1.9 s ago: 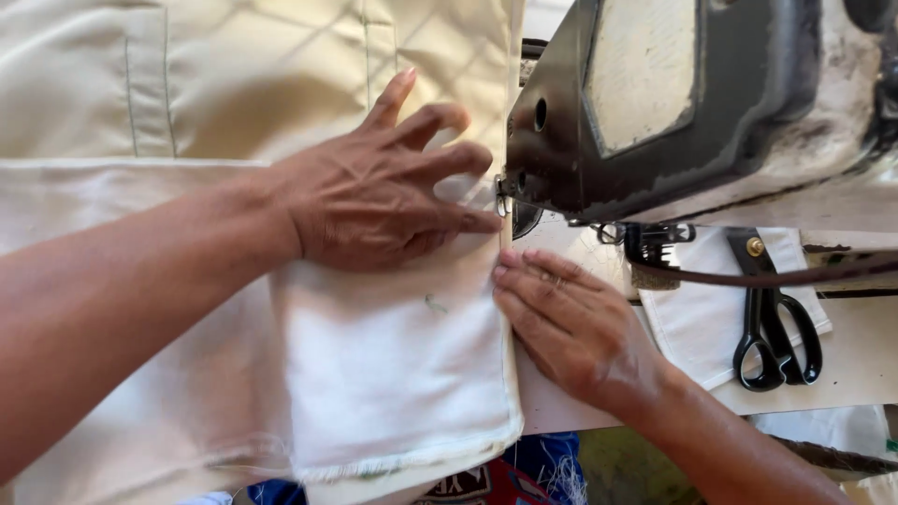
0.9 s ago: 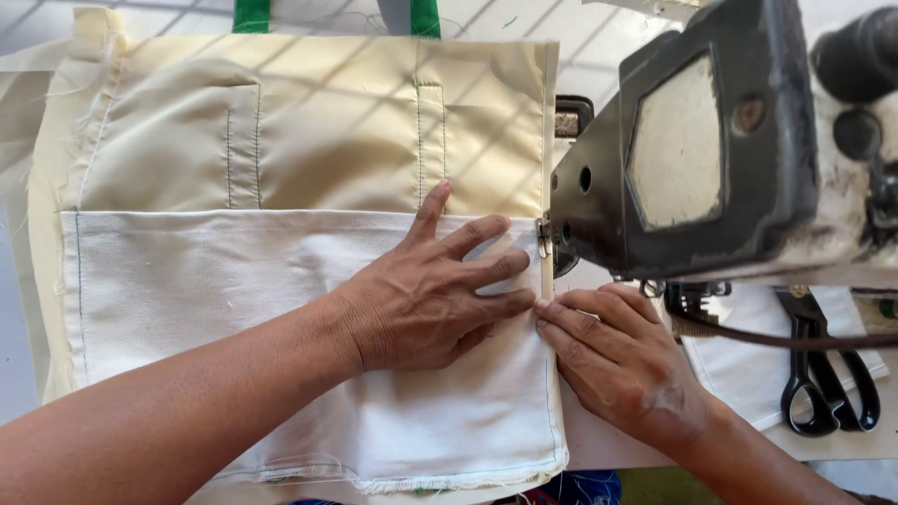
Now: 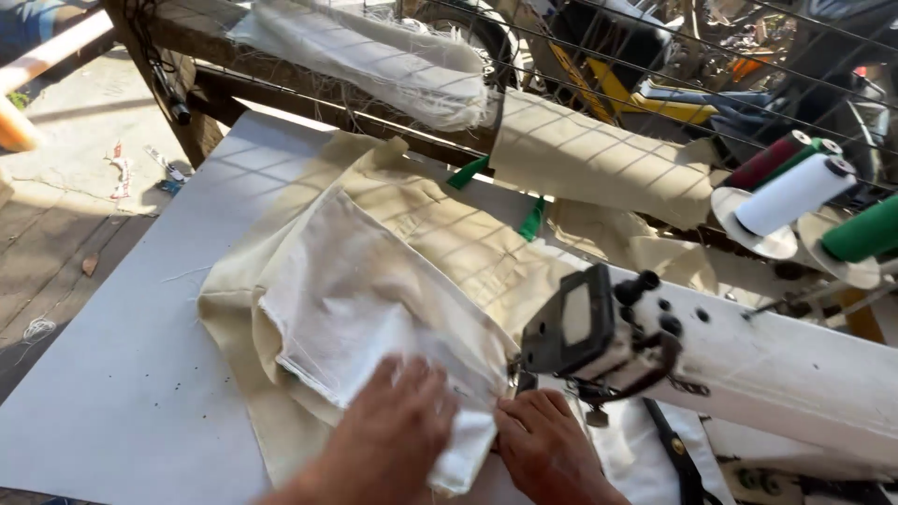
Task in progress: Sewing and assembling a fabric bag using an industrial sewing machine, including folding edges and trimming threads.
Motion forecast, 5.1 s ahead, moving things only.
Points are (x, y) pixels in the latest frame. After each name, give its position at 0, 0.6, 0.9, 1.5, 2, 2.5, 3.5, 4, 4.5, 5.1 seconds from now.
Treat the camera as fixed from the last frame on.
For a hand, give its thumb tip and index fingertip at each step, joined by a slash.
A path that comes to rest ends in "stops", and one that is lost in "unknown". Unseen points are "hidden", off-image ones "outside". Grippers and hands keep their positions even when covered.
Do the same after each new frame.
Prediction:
cream tote bag with white panel and green handles: (393, 288) (375, 297) (386, 293) (381, 300) (368, 302) (366, 297) (365, 295) (365, 316) (360, 329) (368, 323)
left hand: (443, 433)/(435, 404) (458, 489)/(443, 457) (456, 478)/(448, 482) (451, 476)/(437, 492) (460, 476)/(444, 469) (442, 477)/(445, 493) (459, 479)/(442, 485) (498, 491)/(490, 488) (479, 469)/(502, 451) (472, 471)/(512, 460)
right hand: (498, 423)/(496, 419) (460, 458)/(463, 460) (473, 445)/(459, 433) (482, 450)/(474, 443) (471, 456)/(467, 449) (475, 454)/(474, 453) (468, 481)/(458, 467) (503, 499)/(494, 496) outside/(495, 493) outside/(505, 489)

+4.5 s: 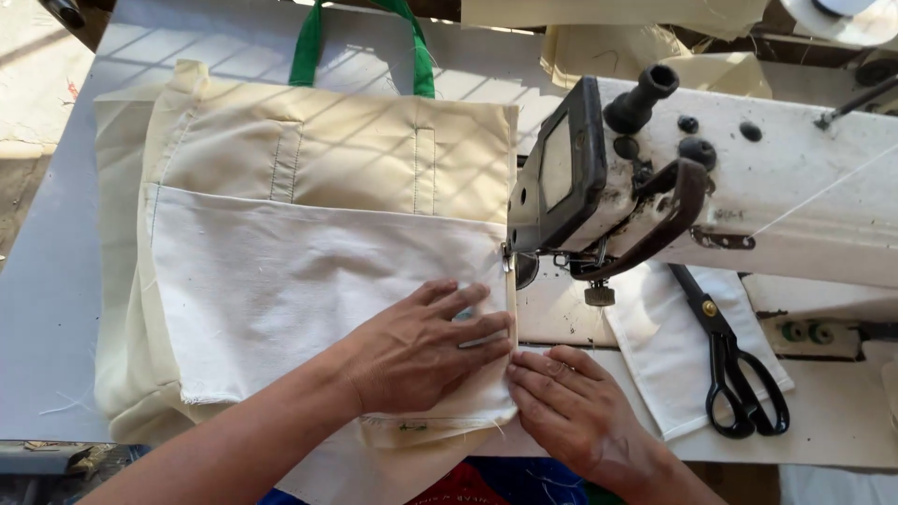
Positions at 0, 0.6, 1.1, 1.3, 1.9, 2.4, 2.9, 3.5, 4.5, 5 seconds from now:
cream tote bag with white panel and green handles: (323, 238) (332, 230) (340, 193) (339, 166) (345, 150) (347, 161) (352, 145) (346, 144) (349, 160) (346, 163)
left hand: (483, 368)/(509, 345) (478, 370)/(521, 353) (472, 319)/(516, 308) (471, 289)/(516, 283) (488, 302)/(469, 313) (453, 360)/(413, 344) (401, 403)/(403, 379) (481, 330)/(493, 328) (469, 311)/(482, 318) (475, 312)/(488, 309)
right hand: (512, 403)/(504, 388) (528, 401)/(515, 383) (516, 345)/(510, 333) (522, 322)/(511, 301) (522, 310)/(509, 291) (517, 314)/(514, 285) (513, 321)/(501, 309) (520, 323)/(511, 310) (509, 316)/(504, 305) (509, 319)/(499, 308)

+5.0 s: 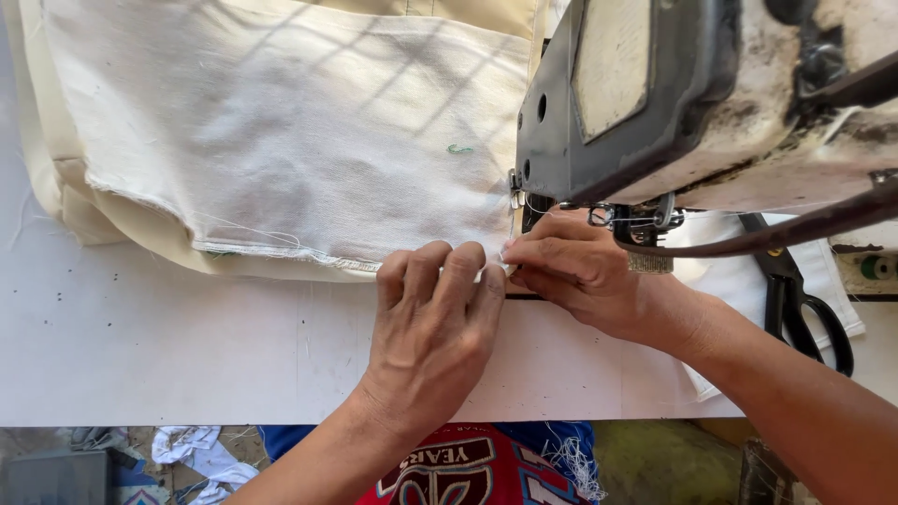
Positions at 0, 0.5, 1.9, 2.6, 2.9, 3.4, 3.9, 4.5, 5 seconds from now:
cream tote bag with white panel and green handles: (281, 77) (294, 64) (289, 71) (289, 66) (290, 70) (299, 54) (292, 43) (284, 40) (285, 38)
left hand: (471, 272)/(487, 269) (489, 267)/(487, 274) (512, 280)/(507, 285) (468, 290)/(505, 294) (465, 288)/(495, 293) (453, 271)/(515, 266) (452, 249)/(511, 244) (499, 221)/(501, 220) (507, 209)/(486, 218)
right hand: (514, 275)/(502, 262) (509, 275)/(497, 271) (520, 272)/(515, 266) (520, 282)/(511, 265) (518, 276)/(512, 258) (519, 252)/(512, 233) (536, 259)/(522, 224) (539, 255)/(528, 213) (532, 222)/(517, 218)

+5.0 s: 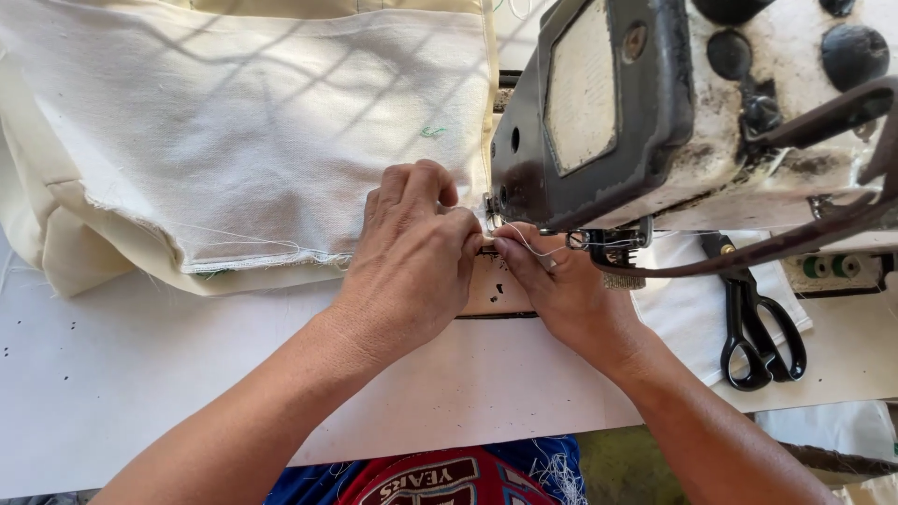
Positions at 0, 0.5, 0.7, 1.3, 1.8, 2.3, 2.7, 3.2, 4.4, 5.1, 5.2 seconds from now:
cream tote bag with white panel and green handles: (246, 77) (248, 77) (243, 78) (246, 85) (233, 86) (249, 79) (277, 103) (235, 106) (206, 217) (198, 220) (193, 223)
left hand: (478, 237)/(457, 245) (463, 231)/(451, 244) (462, 227)/(453, 241) (465, 234)/(451, 242) (450, 243)/(449, 251) (455, 262)/(455, 265) (453, 258)/(463, 256) (463, 256)/(476, 248) (483, 279)/(494, 231) (482, 269)/(495, 228) (483, 265)/(495, 231)
right hand: (502, 247)/(487, 243) (510, 269)/(499, 240) (501, 262)/(487, 232) (496, 251)/(480, 237) (498, 258)/(486, 246) (497, 286)/(489, 239) (501, 279)/(491, 236) (494, 281)/(496, 236) (513, 266)/(502, 222) stops

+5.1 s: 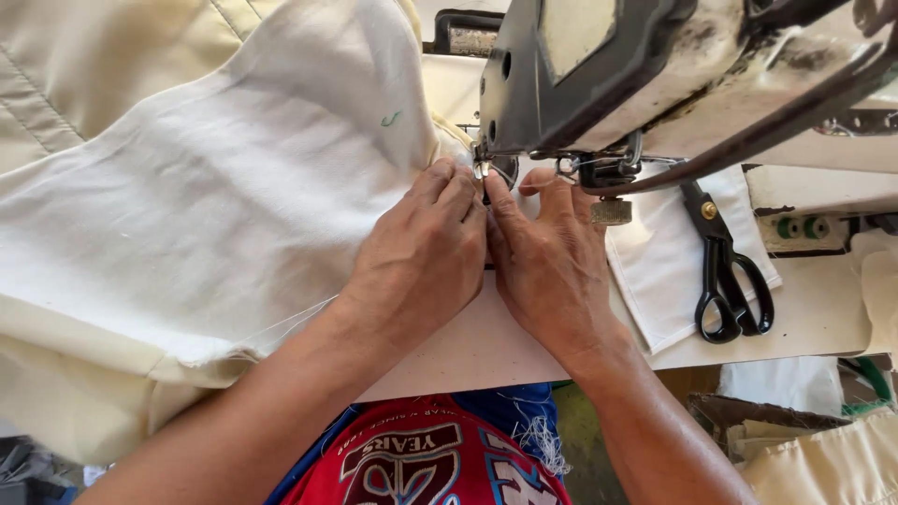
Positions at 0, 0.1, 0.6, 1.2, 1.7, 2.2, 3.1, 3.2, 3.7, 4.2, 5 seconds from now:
cream tote bag with white panel and green handles: (175, 154) (170, 158) (166, 150) (137, 171) (160, 156) (124, 200) (137, 206) (137, 203) (150, 205) (148, 204) (179, 265)
left hand: (473, 220)/(486, 179) (474, 215)/(486, 182) (456, 227)/(475, 186) (367, 262)/(370, 277) (420, 280)/(420, 297) (381, 278)/(364, 284) (392, 265)/(397, 245) (384, 263)/(397, 259) (409, 262)/(395, 278) (382, 290)/(393, 289) (441, 284)/(446, 276)
right hand: (497, 218)/(493, 170) (498, 218)/(494, 170) (494, 222)/(503, 180) (467, 259)/(465, 232) (284, 393)/(275, 377) (465, 238)/(447, 232) (432, 245)/(426, 231) (434, 245)/(429, 230) (428, 232)/(439, 237) (437, 233)/(444, 230) (462, 277)/(459, 276)

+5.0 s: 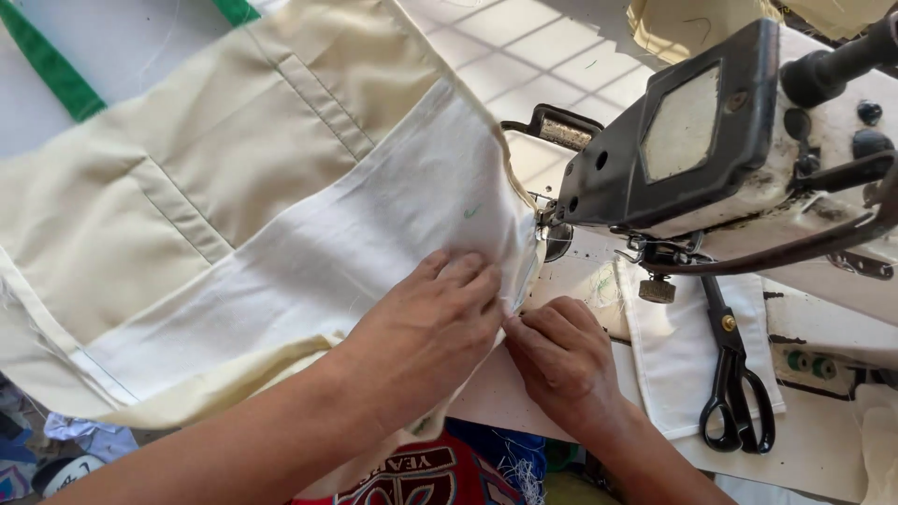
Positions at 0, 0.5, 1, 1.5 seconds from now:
cream tote bag with white panel and green handles: (281, 245) (289, 256) (296, 245) (301, 225)
left hand: (486, 323)/(490, 318) (507, 338)/(485, 318) (473, 288)/(460, 303) (470, 275)/(465, 270)
right hand: (506, 323)/(503, 321) (517, 358)/(511, 337) (523, 307)/(535, 281) (675, 376)/(683, 347)

